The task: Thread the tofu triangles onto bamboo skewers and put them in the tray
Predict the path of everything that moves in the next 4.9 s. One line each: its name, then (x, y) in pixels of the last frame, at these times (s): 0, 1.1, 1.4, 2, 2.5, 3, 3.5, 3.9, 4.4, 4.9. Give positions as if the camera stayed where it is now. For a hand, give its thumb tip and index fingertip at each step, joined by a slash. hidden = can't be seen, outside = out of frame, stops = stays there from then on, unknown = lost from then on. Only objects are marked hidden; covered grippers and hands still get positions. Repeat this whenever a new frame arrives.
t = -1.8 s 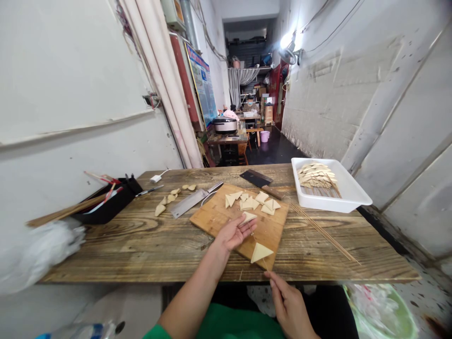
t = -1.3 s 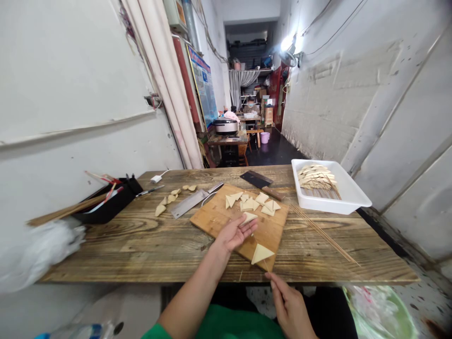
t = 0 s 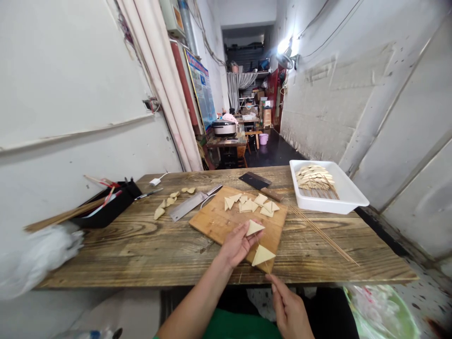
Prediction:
tofu triangle: (254, 228) (255, 229) (255, 230) (265, 239) (263, 238) (265, 239) (264, 239) (264, 241) (262, 239) (255, 241)
tofu triangle: (230, 202) (230, 202) (230, 202) (230, 202) (230, 202) (230, 202) (231, 201) (232, 203) (233, 205) (243, 220)
left hand: (251, 224)/(257, 222) (252, 229)/(255, 224) (253, 229)/(255, 224) (264, 239)/(267, 234) (263, 236)/(267, 233) (236, 206)/(229, 199) (228, 204)/(230, 200) (237, 209)/(239, 208) (235, 210)/(238, 204) (241, 218)/(243, 214)

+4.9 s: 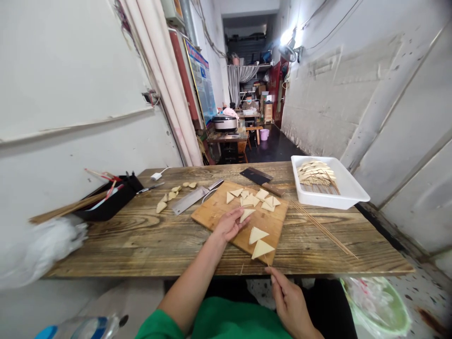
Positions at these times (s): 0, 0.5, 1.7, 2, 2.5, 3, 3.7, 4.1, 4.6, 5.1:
bamboo skewer: (260, 244) (260, 245) (262, 248) (263, 246) (267, 237) (268, 238) (272, 240) (271, 240) (267, 241) (265, 245)
tofu triangle: (262, 249) (262, 250) (263, 252) (264, 251) (269, 243) (270, 242) (274, 246) (272, 245) (269, 247) (266, 249)
tofu triangle: (257, 234) (257, 235) (259, 238) (260, 237) (265, 230) (265, 228) (269, 230) (269, 230) (267, 234) (263, 236)
tofu triangle: (246, 214) (248, 216) (255, 222) (258, 225) (262, 218) (262, 216) (268, 218) (266, 217) (261, 219) (262, 222)
left hand: (242, 212)/(244, 209) (246, 214)/(247, 211) (253, 220)/(254, 217) (257, 223)/(256, 220) (251, 216)/(255, 216) (269, 234)/(270, 233) (274, 237)/(274, 239) (266, 228)/(271, 232) (267, 227)/(271, 230) (263, 219)/(264, 222)

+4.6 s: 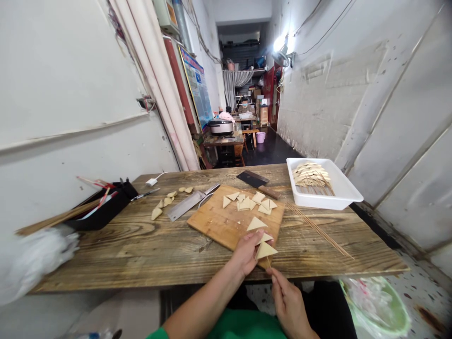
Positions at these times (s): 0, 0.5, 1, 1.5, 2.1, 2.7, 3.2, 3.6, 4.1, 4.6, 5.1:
bamboo skewer: (263, 245) (261, 249) (295, 216) (317, 175) hidden hidden hidden hidden hidden hidden hidden
tofu triangle: (266, 250) (263, 253) (296, 220) (316, 176) hidden hidden hidden hidden hidden hidden hidden
tofu triangle: (263, 237) (259, 240) (291, 208) (313, 171) hidden hidden hidden hidden hidden hidden hidden
tofu triangle: (256, 223) (256, 226) (286, 196) (310, 166) hidden hidden hidden hidden hidden hidden hidden
bamboo skewer: hidden hidden hidden hidden hidden (306, 217) (285, 234) (259, 242) (257, 244) stops
tofu triangle: (226, 202) (226, 202) (226, 202) (226, 202) (226, 202) (233, 206) (240, 210) (242, 214) (244, 217) (246, 218) (251, 222)
left hand: (263, 230)/(267, 234) (259, 222)/(260, 226) (241, 225)/(238, 218) (238, 231)/(237, 225) (236, 228)/(235, 221) (227, 202)/(229, 203) (236, 212)/(240, 212) (239, 214)/(240, 214) (241, 215)/(242, 215) (244, 217)/(246, 216) (248, 221)/(251, 221)
right hand: (274, 280)/(266, 270) (273, 284)/(265, 271) (308, 249)/(299, 240) (319, 176)/(322, 174) (313, 189)/(315, 188) (323, 226)/(321, 232) (295, 249)/(290, 241) (274, 274)/(267, 260) (272, 275)/(265, 261) (274, 277)/(266, 261) (274, 278)/(267, 262)

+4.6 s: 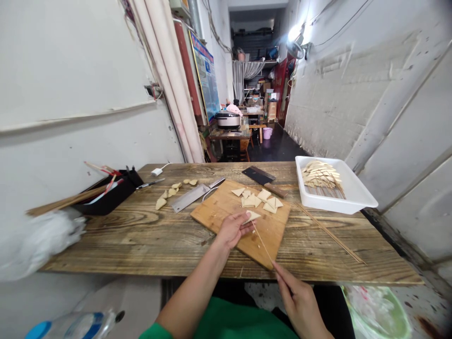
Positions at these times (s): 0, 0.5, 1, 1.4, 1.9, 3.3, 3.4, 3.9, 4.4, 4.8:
bamboo skewer: (264, 245) (264, 246) (263, 245) (263, 246) (270, 240) (281, 242) (281, 242) (268, 243) (261, 249) (262, 250)
tofu triangle: (252, 216) (257, 220) (256, 221) (258, 226) (274, 244) (283, 252) (283, 253) (273, 257) (267, 261) (268, 263)
tofu triangle: hidden hidden hidden hidden hidden (243, 196) (242, 198) (248, 214) (250, 216) (250, 216)
left hand: (250, 215)/(252, 214) (255, 220)/(257, 219) (254, 215)/(258, 217) (256, 220)/(259, 221) (273, 236)/(277, 240) (246, 200)/(250, 198) (245, 201)/(248, 197) (245, 214)/(245, 212) stops
right hand: (279, 279)/(271, 262) (280, 281)/(272, 263) (277, 282)/(270, 262) (277, 281)/(270, 262) (279, 269)/(271, 257) (288, 271)/(282, 260) (289, 271)/(282, 261) (280, 274)/(273, 265) (274, 281)/(266, 270) (275, 282)/(268, 270)

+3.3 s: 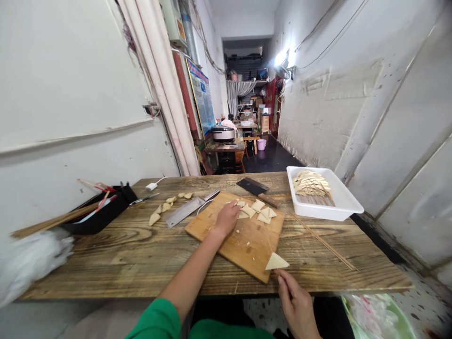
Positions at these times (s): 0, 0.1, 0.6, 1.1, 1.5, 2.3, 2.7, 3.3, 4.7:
bamboo skewer: (273, 251) (273, 252) (261, 254) (254, 260) (255, 261) (256, 261) (258, 260) (259, 259) (272, 251)
tofu triangle: (275, 262) (276, 263) (266, 268) (260, 273) (262, 274) (263, 274) (264, 274) (265, 272) (275, 260)
tofu triangle: (237, 207) (236, 210) (241, 225) (243, 227) (244, 227) (246, 229) (250, 231) (251, 234) (270, 247)
left hand: (240, 211)/(244, 209) (238, 212)/(241, 208) (238, 226)/(239, 224) (239, 226)/(240, 225) (240, 226)/(241, 226) (243, 229)/(244, 228) (247, 231)/(247, 230) (248, 230)/(251, 232) (240, 217)/(239, 210)
right hand: (281, 281)/(275, 271) (282, 281)/(275, 271) (273, 286)/(267, 277) (267, 293)/(260, 282) (269, 294)/(262, 283) (269, 293)/(261, 281) (270, 293)/(261, 280) (270, 290)/(262, 277) (279, 278)/(273, 268)

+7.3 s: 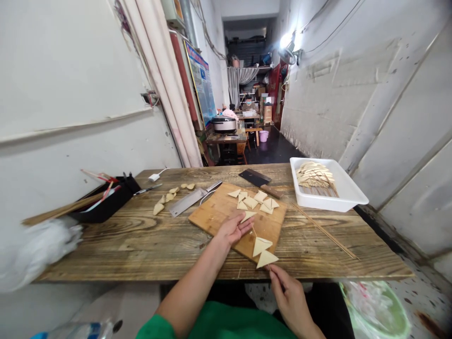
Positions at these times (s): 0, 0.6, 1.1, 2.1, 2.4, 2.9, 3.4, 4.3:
tofu triangle: (266, 259) (268, 259) (267, 259) (266, 259) (267, 259) (266, 258) (266, 257) (267, 249)
tofu triangle: (248, 216) (251, 217) (252, 218) (254, 220) stops
left hand: (245, 214)/(245, 214) (247, 217)/(247, 216) (248, 218)/(247, 213) (250, 217)/(250, 218) (250, 218)/(250, 219) (251, 220)/(251, 221) (254, 221)/(254, 222) (253, 227)/(252, 220)

